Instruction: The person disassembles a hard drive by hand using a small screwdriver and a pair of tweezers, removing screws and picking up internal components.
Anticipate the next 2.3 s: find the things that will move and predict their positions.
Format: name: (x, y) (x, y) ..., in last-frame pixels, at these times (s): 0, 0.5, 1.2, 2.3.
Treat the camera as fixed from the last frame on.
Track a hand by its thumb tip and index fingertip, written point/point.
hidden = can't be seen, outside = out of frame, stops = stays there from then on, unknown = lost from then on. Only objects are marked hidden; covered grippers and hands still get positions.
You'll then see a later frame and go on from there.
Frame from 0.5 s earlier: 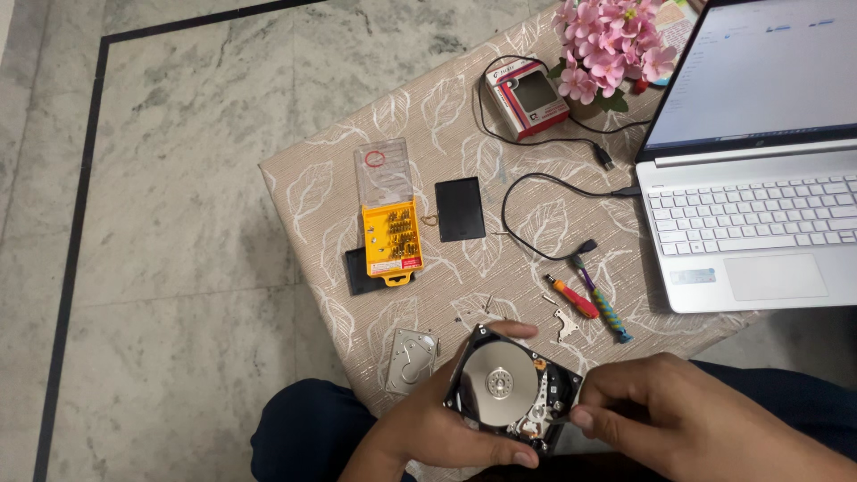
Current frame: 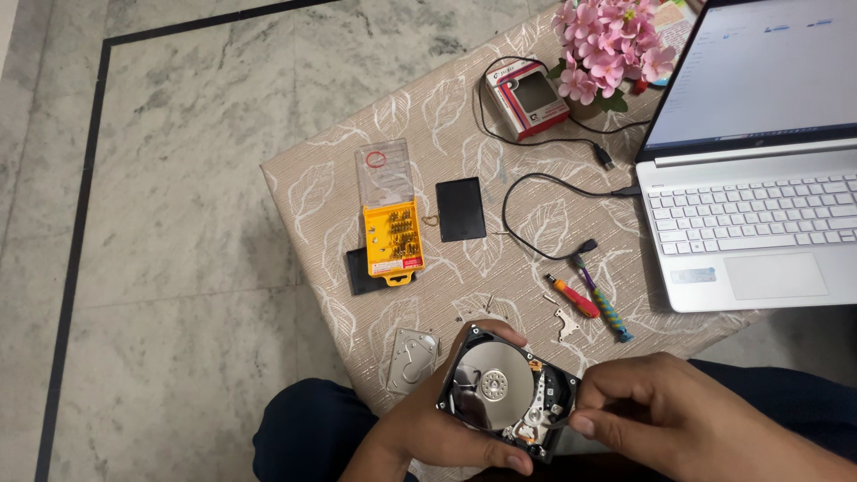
open hard drive: (506, 394) (510, 402) (507, 419) (512, 438)
left hand: (523, 473)/(515, 342) outside/(524, 355) (501, 480)/(521, 366) outside/(524, 396)
right hand: (576, 427)/(602, 436) (581, 437)/(614, 452) (585, 458)/(614, 478) (593, 481)/outside

